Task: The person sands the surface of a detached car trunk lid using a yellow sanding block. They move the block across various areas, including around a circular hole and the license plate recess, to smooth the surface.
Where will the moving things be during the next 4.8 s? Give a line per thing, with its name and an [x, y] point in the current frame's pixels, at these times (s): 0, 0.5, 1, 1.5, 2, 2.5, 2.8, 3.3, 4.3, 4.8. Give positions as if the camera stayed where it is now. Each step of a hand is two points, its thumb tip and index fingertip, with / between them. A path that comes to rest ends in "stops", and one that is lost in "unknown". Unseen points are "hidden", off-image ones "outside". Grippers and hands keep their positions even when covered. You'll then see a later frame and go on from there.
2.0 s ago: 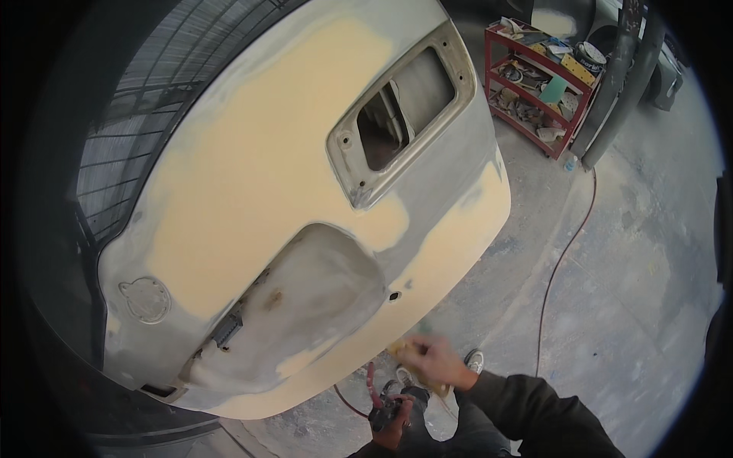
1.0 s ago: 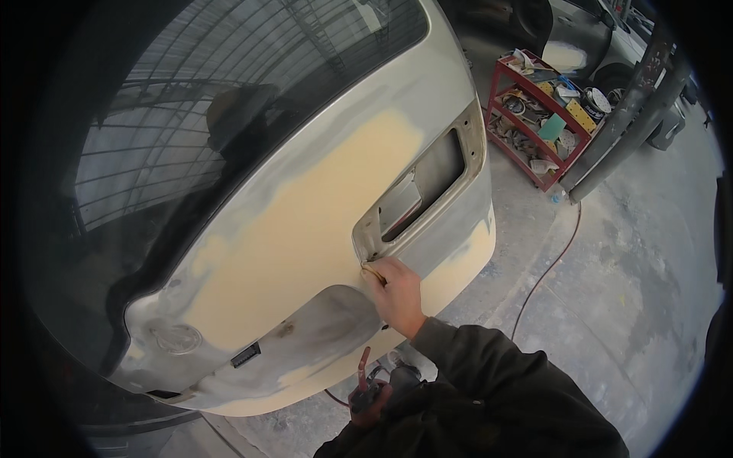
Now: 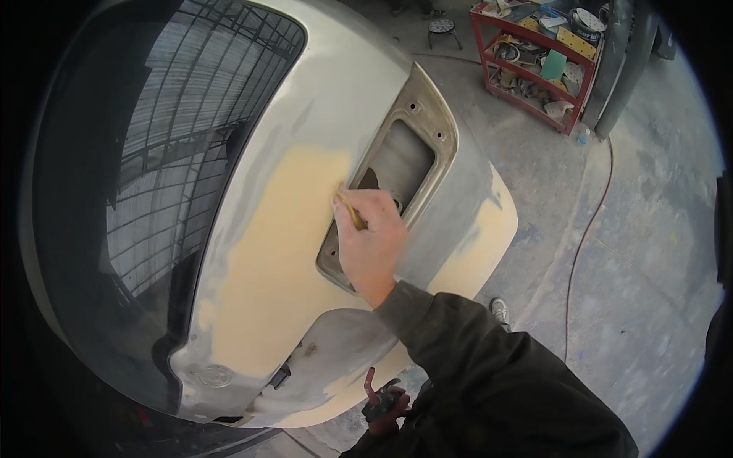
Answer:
yellow perforated sandpaper: [353, 212] [354, 228] [382, 159] [337, 266] [342, 257] [364, 270] [368, 264] [415, 298] [411, 307] [416, 302]
air blow gun with red nozzle: [379, 401] [378, 396] [382, 401] [384, 408] [400, 407] [428, 393] [422, 398] [417, 395] [395, 397] [389, 401]
left hand: [407, 400]/[372, 375] [405, 401]/[372, 372] [409, 406]/[396, 390] [408, 418]/[412, 408] [422, 411]/[418, 403] [445, 393]/[437, 391] [440, 392]/[434, 389] [435, 393]/[427, 389] [411, 397]/[406, 395] [406, 399]/[403, 396]
right hand: [340, 210]/[344, 201] [344, 211]/[348, 204] [361, 169]/[364, 159] [331, 260]/[331, 254] [329, 257]/[332, 253] [337, 252]/[339, 247] [355, 269]/[354, 261] [389, 279]/[392, 277] [386, 269]/[397, 277] [386, 269]/[398, 274]

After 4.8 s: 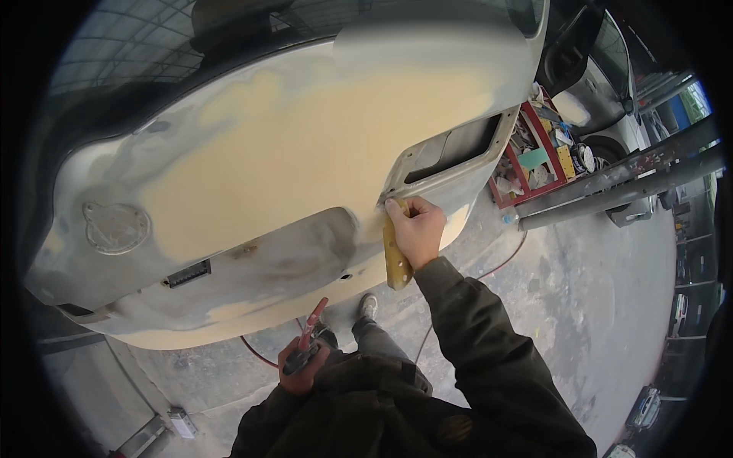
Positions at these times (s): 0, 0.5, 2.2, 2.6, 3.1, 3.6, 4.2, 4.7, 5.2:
yellow perforated sandpaper: [396, 250] [388, 345] [384, 271] [383, 258] [381, 256] [385, 265] [379, 275] [374, 265] hidden
air blow gun with red nozzle: [302, 350] [361, 339] [309, 337] [307, 337] [318, 333] [308, 338] [295, 346] stops
left hand: [325, 354]/[320, 349] [379, 343]/[372, 326] [343, 347]/[329, 333] [339, 345]/[326, 333] [349, 339]/[340, 337] [341, 346]/[328, 337] [330, 356]/[303, 331] [335, 354]/[319, 339] [335, 355]/[305, 325]
right hand: [387, 205]/[390, 216] [358, 309]/[345, 303] [381, 234]/[378, 233] [377, 213]/[379, 223] [373, 211]/[377, 217] [374, 211]/[379, 215] [373, 209]/[372, 206] [374, 207]/[375, 201] [372, 198]/[375, 191]

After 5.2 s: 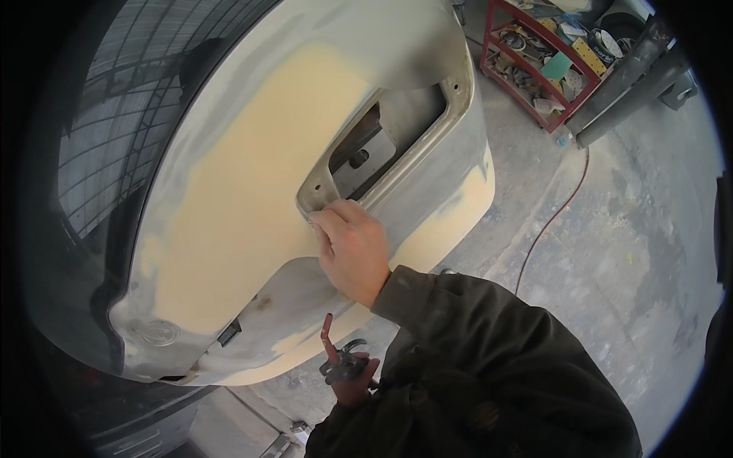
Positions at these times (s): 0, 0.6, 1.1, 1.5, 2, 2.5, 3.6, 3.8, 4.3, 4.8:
yellow perforated sandpaper: hidden hidden [382, 295] [423, 344] [386, 338] [426, 287] [381, 273] [373, 275] [377, 270] [387, 257]
air blow gun with red nozzle: [340, 362] [337, 352] [337, 340] [373, 339] [339, 327] [349, 337] [351, 344] [351, 342] stops
left hand: [375, 365]/[344, 343] [370, 356]/[351, 344] [373, 343]/[363, 336] [400, 349]/[391, 324] [372, 338]/[363, 332] [381, 341]/[366, 330] [377, 347]/[372, 343] [377, 346]/[372, 338] [368, 345]/[363, 344] [371, 344]/[366, 345]
right hand: [324, 233]/[321, 227] [317, 224]/[311, 217] [352, 252]/[349, 246] [386, 318]/[375, 311] [406, 327]/[383, 321] [421, 261]/[420, 253] [353, 229]/[365, 242] [352, 229]/[361, 241] [355, 226]/[364, 240] [365, 216]/[380, 226]

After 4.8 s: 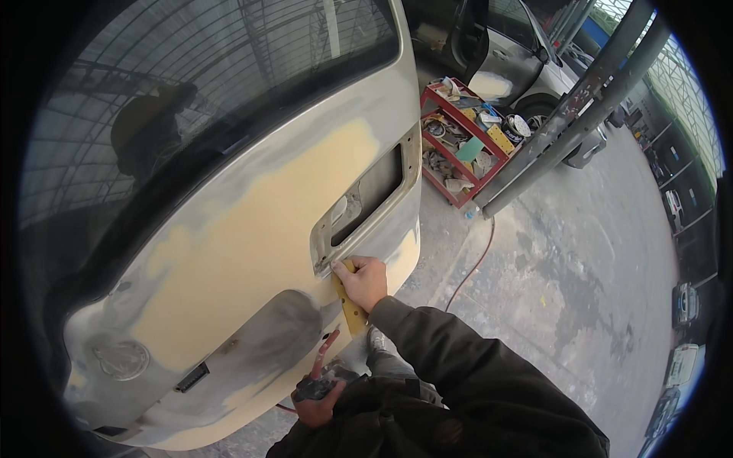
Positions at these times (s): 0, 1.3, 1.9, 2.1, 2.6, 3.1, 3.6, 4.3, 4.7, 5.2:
yellow perforated sandpaper: [350, 301] [348, 305] [341, 314] [339, 314] [346, 308] [344, 309] [391, 326] [356, 330] [336, 318] [328, 321]
air blow gun with red nozzle: [314, 382] [322, 385] [321, 388] [323, 387] [325, 385] [327, 385] [338, 373] [322, 369] [324, 390] [310, 392]
left hand: [338, 384]/[334, 385] [351, 388]/[332, 364] [350, 387]/[333, 368] [352, 388]/[331, 365] [353, 384]/[346, 387] [355, 385]/[348, 385] [363, 372]/[345, 362] [352, 364]/[335, 360] [353, 382]/[336, 380] [341, 386]/[326, 382]
right hand: [333, 265]/[342, 276] [326, 270]/[333, 284] [324, 272]/[329, 285] [329, 267]/[334, 282] [327, 268]/[334, 283] [324, 269]/[333, 284] [366, 298]/[362, 312] [352, 304]/[341, 307] [324, 275]/[326, 288] [323, 283]/[325, 295]

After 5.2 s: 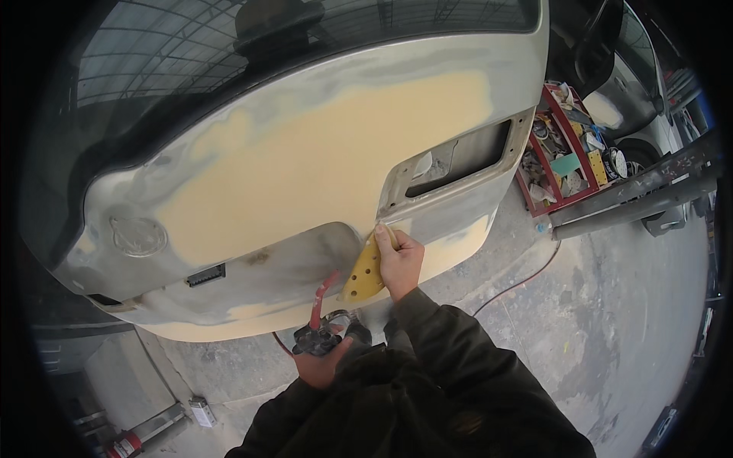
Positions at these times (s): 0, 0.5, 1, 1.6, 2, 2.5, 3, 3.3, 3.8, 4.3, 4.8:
yellow perforated sandpaper: [366, 270] [383, 354] [374, 308] [378, 237] [393, 267] [397, 267] [399, 273] [377, 231] stops
air blow gun with red nozzle: [316, 333] [337, 329] [309, 321] [320, 333] [319, 333] [321, 331] [331, 326] [327, 321] [323, 322] [332, 327] [331, 335]
left hand: [349, 341]/[337, 330] [364, 341]/[351, 316] [344, 334]/[330, 330] [352, 345]/[339, 336] [342, 346]/[334, 338] [344, 343]/[334, 336] [352, 340]/[345, 336] [354, 333]/[346, 329] [351, 336]/[342, 332] [357, 342]/[350, 333] [359, 342]/[353, 342]
right hand: [377, 230]/[374, 244] [358, 320]/[347, 312] [376, 303]/[367, 283] [376, 234]/[380, 228] [386, 228]/[393, 224] [386, 226]/[391, 221] [387, 228]/[388, 224] [377, 231]/[385, 231] stops

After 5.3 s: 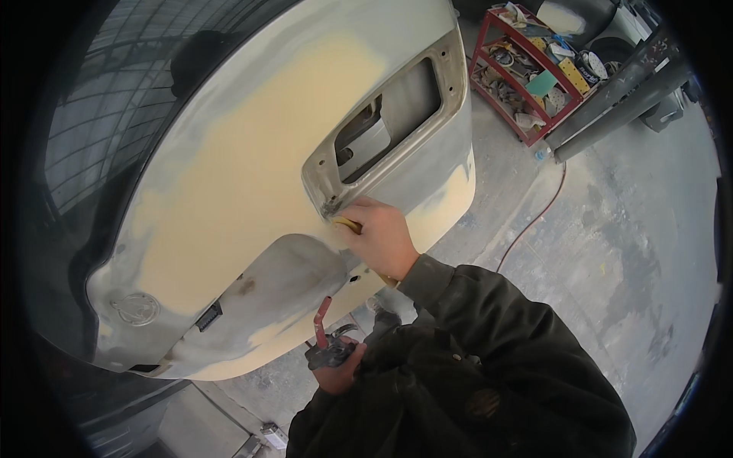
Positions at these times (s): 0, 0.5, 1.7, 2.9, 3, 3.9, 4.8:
yellow perforated sandpaper: [355, 231] [332, 225] [292, 212] [340, 159] [362, 133] [342, 150] [321, 196]
left hand: [361, 347]/[351, 344] [360, 354]/[335, 334] [361, 356]/[345, 347] [355, 352]/[340, 346] [357, 351]/[342, 345] [357, 348]/[344, 342] [371, 345]/[344, 319]
right hand: [340, 226]/[342, 219] [318, 223]/[319, 218] [311, 155]/[305, 169] [361, 105]/[349, 116] [387, 77]/[372, 87] [370, 93]/[362, 106] [304, 187]/[307, 188]

